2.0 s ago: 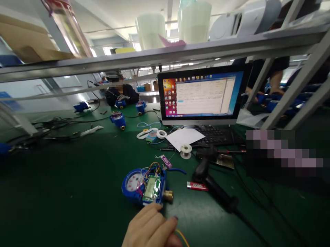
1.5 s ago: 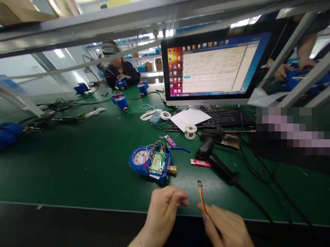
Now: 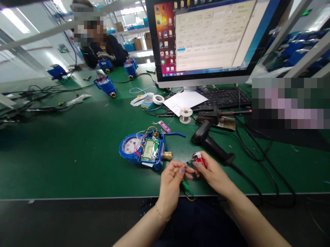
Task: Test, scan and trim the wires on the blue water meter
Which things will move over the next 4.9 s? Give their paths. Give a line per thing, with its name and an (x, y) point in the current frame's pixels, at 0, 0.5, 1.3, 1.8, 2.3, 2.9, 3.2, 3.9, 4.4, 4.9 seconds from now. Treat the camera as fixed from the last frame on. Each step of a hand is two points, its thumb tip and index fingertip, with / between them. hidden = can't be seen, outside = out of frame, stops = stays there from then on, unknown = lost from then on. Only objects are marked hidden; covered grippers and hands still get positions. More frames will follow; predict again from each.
blue water meter with open circuit board: (144, 149) (144, 149) (144, 149) (144, 149) (144, 149) (147, 150) (146, 150) (145, 154) (127, 168) (122, 164)
test cable with colored leads and clips: (187, 188) (187, 193) (187, 192) (190, 172) (188, 125) (181, 124) stops
red lighter: (199, 161) (196, 174) (196, 174) (191, 151) stops
blue-handled wire cutters: (173, 134) (173, 134) (173, 134) (173, 134) (173, 134) (173, 134) (173, 134) (173, 134) (166, 136) (157, 128)
left hand: (186, 166)/(185, 167) (188, 169)/(187, 176) (190, 169)/(188, 177) (170, 129)/(168, 137) (158, 106)/(157, 107) (137, 164)/(146, 132) (137, 163)/(145, 133) (139, 170)/(140, 140) (122, 179)/(122, 155) (121, 168)/(122, 150)
right hand: (191, 161)/(192, 161) (192, 160)/(194, 182) (191, 158)/(192, 178) (210, 218)/(196, 202) (250, 142)/(245, 138) (240, 138)/(236, 131) (240, 136)/(239, 135) (210, 151)/(205, 149) (164, 150)/(168, 132) (159, 134)/(156, 128)

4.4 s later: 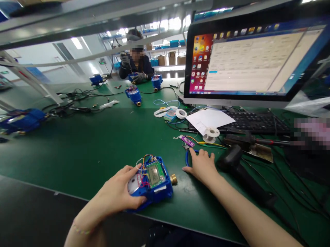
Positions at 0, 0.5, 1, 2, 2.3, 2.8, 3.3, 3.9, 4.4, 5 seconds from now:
blue water meter with open circuit board: (150, 183) (145, 178) (142, 177) (140, 182) stops
blue-handled wire cutters: (188, 154) (184, 146) (171, 158) (173, 167) stops
left hand: (145, 195)/(145, 167) (145, 182)/(145, 161) (154, 173)/(146, 170) (144, 176)/(149, 170) stops
right hand: (184, 168)/(190, 149) (187, 153)/(183, 145) (171, 161)/(167, 156) (179, 165)/(171, 159) (177, 166)/(169, 163) (177, 163)/(168, 161) (175, 158)/(171, 160) (177, 160)/(171, 159) (179, 157)/(171, 159) (178, 163)/(172, 160)

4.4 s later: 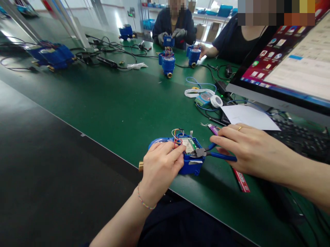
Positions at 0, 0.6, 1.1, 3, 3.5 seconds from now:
blue-handled wire cutters: (211, 153) (212, 155) (210, 154) hidden (227, 167)

